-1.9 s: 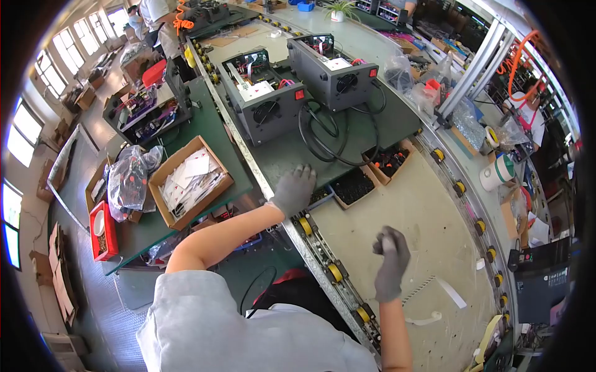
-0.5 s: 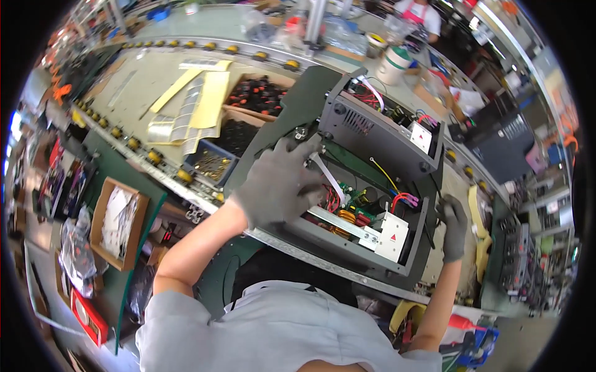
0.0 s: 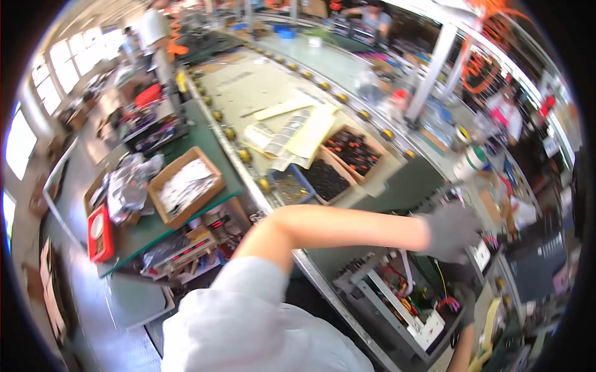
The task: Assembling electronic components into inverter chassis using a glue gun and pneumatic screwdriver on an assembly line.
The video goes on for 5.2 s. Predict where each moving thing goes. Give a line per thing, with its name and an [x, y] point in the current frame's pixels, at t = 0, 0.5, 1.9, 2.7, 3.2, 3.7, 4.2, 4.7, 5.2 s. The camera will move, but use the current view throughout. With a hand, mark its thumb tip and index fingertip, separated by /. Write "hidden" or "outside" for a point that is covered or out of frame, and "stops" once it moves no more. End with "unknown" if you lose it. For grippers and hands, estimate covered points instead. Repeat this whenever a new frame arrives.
grey open inverter chassis: [396, 302] [398, 292] [398, 292] [398, 292] [398, 292] [398, 292] [398, 292] [405, 267] [411, 268]
grey open inverter chassis: [456, 244] [453, 230] [451, 235] [456, 235] [441, 215] [436, 215] stops
yellow-backed label sheet: [312, 130] [312, 130] [312, 130] [312, 130] [312, 130] [312, 130] [312, 130] [308, 132] [340, 152]
left hand: [456, 260]/[464, 243] [449, 256]/[462, 238] [457, 269]/[471, 247] [396, 230]/[414, 211] [400, 187]/[404, 168] [322, 211]/[324, 194] [305, 155]/[297, 140] [300, 150]/[296, 147] [319, 150]/[319, 154]
right hand: [453, 291]/[450, 288] [455, 293]/[455, 289] [487, 291]/[487, 285] [448, 260]/[458, 250] [440, 247]/[447, 236] [454, 235]/[459, 223] [376, 325]/[391, 312] [388, 285]/[408, 285] [408, 281]/[426, 275]

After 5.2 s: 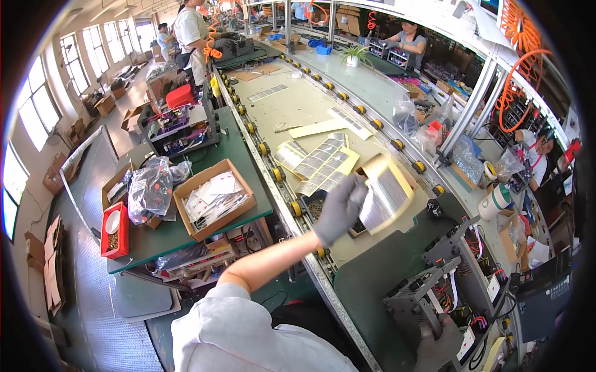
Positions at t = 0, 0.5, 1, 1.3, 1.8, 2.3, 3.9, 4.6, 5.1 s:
yellow-backed label sheet: [386, 193] [424, 330] [420, 339] [405, 312] [395, 274] [369, 319] [391, 344] [408, 348] [406, 370]
left hand: [363, 186]/[361, 190] [409, 328]/[410, 330] [389, 337]/[421, 318] [397, 319]/[412, 296] [384, 286]/[399, 266] [357, 316]/[367, 301] [392, 348]/[397, 345] [390, 348]/[401, 337] [376, 345]/[389, 335]
right hand: [426, 322]/[442, 317] [456, 329]/[480, 328] [450, 341]/[470, 329] [442, 303]/[455, 286] [432, 257]/[443, 234] [381, 311]/[388, 295] [394, 345]/[412, 343] [418, 358]/[455, 332] outside

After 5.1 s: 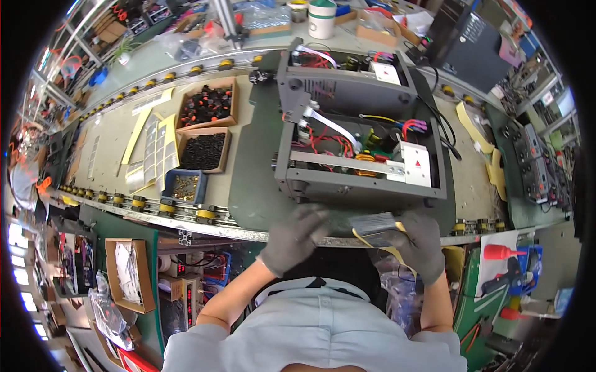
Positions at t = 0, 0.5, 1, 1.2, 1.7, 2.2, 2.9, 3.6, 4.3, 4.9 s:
yellow-backed label sheet: [380, 232] [353, 212] [371, 214] [372, 214] [374, 214] [375, 212] [420, 248] [379, 218] [383, 226] [353, 227]
left hand: [330, 234]/[331, 214] [315, 215]/[315, 204] [315, 216]/[316, 204] [315, 215]/[316, 203] [314, 216]/[315, 203] [338, 222]/[341, 209] [398, 223]/[400, 215] [361, 235]/[372, 201] [366, 231]/[374, 214] [356, 229]/[354, 220]
right hand: [387, 231]/[395, 224] [356, 215]/[369, 211] [376, 212]/[388, 211] [378, 212]/[389, 210] [377, 211]/[390, 211] [375, 210]/[389, 208] [438, 245]/[453, 245] [419, 221]/[420, 199] [401, 218]/[401, 203] [378, 223]/[385, 200]

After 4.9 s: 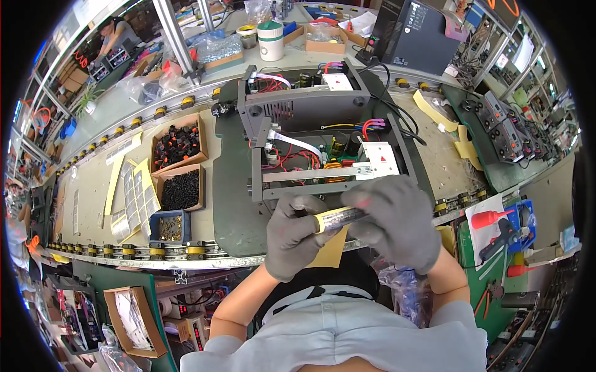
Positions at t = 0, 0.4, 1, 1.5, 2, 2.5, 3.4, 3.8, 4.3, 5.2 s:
grey open inverter chassis: [303, 98] [303, 98] [303, 98] [303, 98] [305, 80] [302, 74] stops
yellow-backed label sheet: [333, 231] [321, 226] [344, 230] [361, 148] [380, 99] [353, 126] [358, 130] [356, 129] [358, 130] [348, 126]
left hand: [338, 232]/[334, 224] [323, 228]/[324, 213] [336, 215]/[336, 194] [322, 102]/[325, 86] [298, 94]/[295, 76] [297, 62]/[297, 68] unknown
right hand: [356, 221]/[357, 198] [325, 235]/[332, 207] [331, 205]/[339, 193] [349, 70]/[339, 73] [354, 70]/[360, 61] [313, 93]/[324, 92] [319, 92]/[328, 92] [314, 95]/[325, 91] [317, 94]/[327, 90] [312, 97]/[327, 92]

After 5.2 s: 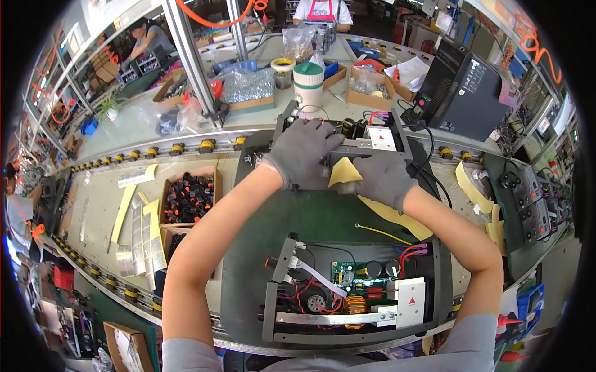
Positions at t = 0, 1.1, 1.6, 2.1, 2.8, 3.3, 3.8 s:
grey open inverter chassis: [343, 149] [343, 194] [327, 205] stops
yellow-backed label sheet: [380, 205] [483, 231] stops
left hand: [326, 168]/[337, 139] [365, 238]/[344, 218] [309, 184]/[317, 182] [323, 186]/[320, 185] [313, 198]/[318, 200] [308, 199]/[310, 195] [331, 270]/[347, 256]
right hand: [348, 183]/[366, 177] [422, 312]/[431, 298] [406, 286]/[410, 273] [368, 206]/[350, 204] [364, 207]/[346, 203] [391, 264]/[373, 259] [377, 297]/[361, 291]

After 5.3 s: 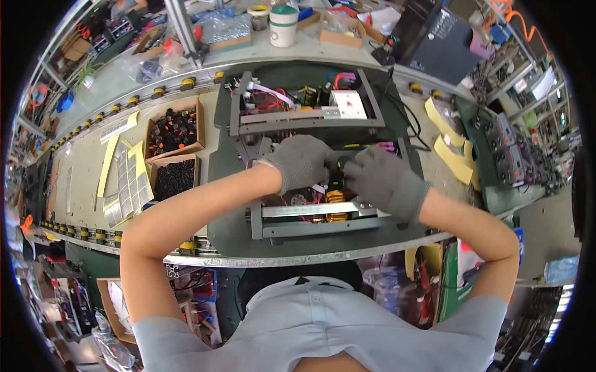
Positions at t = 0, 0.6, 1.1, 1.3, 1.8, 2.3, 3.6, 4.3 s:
blue glue gun: hidden hidden hidden hidden hidden [496, 262] [488, 159] [402, 93]
left hand: [322, 173]/[329, 171] [316, 179]/[319, 183] [319, 185]/[319, 183] [316, 180]/[315, 179] [309, 184]/[306, 184] [302, 176]/[302, 173] [196, 128]/[199, 118] [231, 151]/[244, 145]
right hand: [362, 198]/[362, 191] [364, 188]/[347, 192] [361, 192]/[346, 196] [354, 191]/[342, 195] [345, 193]/[339, 185] [479, 274]/[485, 266] [461, 201]/[466, 161] [408, 131]/[406, 109]

